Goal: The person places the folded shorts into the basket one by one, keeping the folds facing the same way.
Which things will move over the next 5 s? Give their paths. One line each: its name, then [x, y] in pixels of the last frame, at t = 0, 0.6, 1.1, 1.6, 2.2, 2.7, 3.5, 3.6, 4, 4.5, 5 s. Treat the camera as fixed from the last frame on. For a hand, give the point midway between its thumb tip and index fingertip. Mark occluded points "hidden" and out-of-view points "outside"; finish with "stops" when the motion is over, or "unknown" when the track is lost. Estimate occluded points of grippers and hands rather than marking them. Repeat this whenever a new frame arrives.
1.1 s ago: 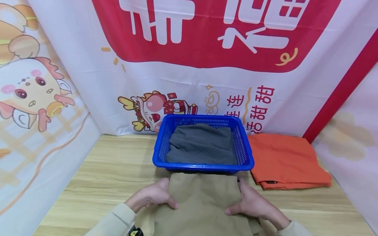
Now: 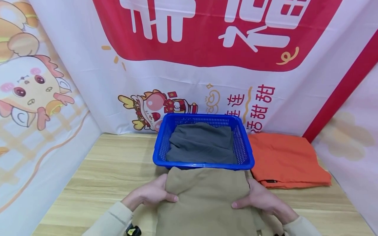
folded khaki shorts: [207, 203] [208, 191] [212, 176] [213, 147] [209, 124] [205, 131] [203, 137] [202, 138] stops
left hand: [178, 192] [177, 174] [177, 161] [175, 128] [173, 109] [174, 117] [174, 127] [174, 127] [172, 129] [180, 125] [189, 139]
right hand: [230, 185] [234, 179] [241, 168] [245, 140] [238, 114] [228, 120] [222, 128] [223, 128] [227, 127] [215, 129] [207, 147]

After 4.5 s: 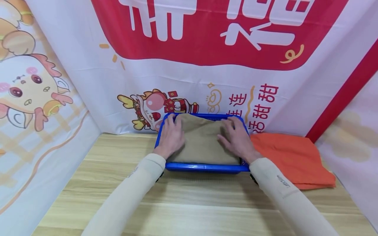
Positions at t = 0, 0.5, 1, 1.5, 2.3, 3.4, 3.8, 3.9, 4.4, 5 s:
folded orange shorts: [292, 161] [292, 161] [292, 161] [292, 161] [292, 161] [286, 165] [285, 175] [284, 179] [284, 195] [275, 206]
left hand: [180, 125] [190, 139] [190, 142] [176, 130] [162, 141] stops
right hand: [216, 129] [208, 147] [208, 148] [216, 137] [260, 138] [285, 157] [283, 164] [283, 165] [282, 176] [271, 189]

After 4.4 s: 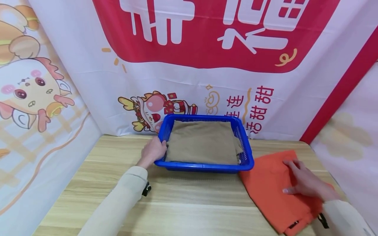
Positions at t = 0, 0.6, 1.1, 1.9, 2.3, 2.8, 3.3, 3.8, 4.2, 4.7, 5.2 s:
folded orange shorts: [280, 190] [272, 200] [263, 204] [257, 206] [236, 209] [224, 209] [227, 208] [227, 208] [226, 208] [220, 208] [222, 208]
left hand: [161, 143] [161, 143] [161, 143] [161, 143] [161, 143] [161, 143] [160, 143] [146, 146] [162, 180] [186, 187] [190, 190]
right hand: [279, 175] [269, 188] [261, 191] [260, 181] [244, 185] [233, 182] [245, 181] [241, 183] [237, 187] [234, 190] [237, 183]

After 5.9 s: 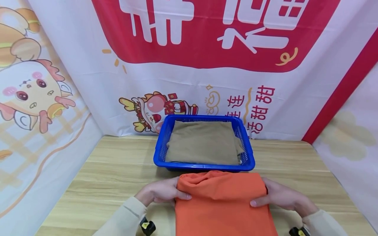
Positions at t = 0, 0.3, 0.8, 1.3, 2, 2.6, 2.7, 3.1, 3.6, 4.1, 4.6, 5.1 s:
folded orange shorts: [223, 207] [223, 204] [222, 194] [223, 174] [219, 154] [212, 130] [211, 127] [208, 129] [206, 135] [205, 138] stops
left hand: [193, 189] [191, 186] [189, 173] [188, 155] [185, 138] [181, 119] [180, 117] [179, 119] [179, 124] [177, 129] [174, 132] [190, 132]
right hand: [243, 190] [244, 187] [246, 175] [249, 154] [242, 144] [233, 125] [231, 123] [228, 125] [226, 133] [225, 134] [227, 132] [209, 138]

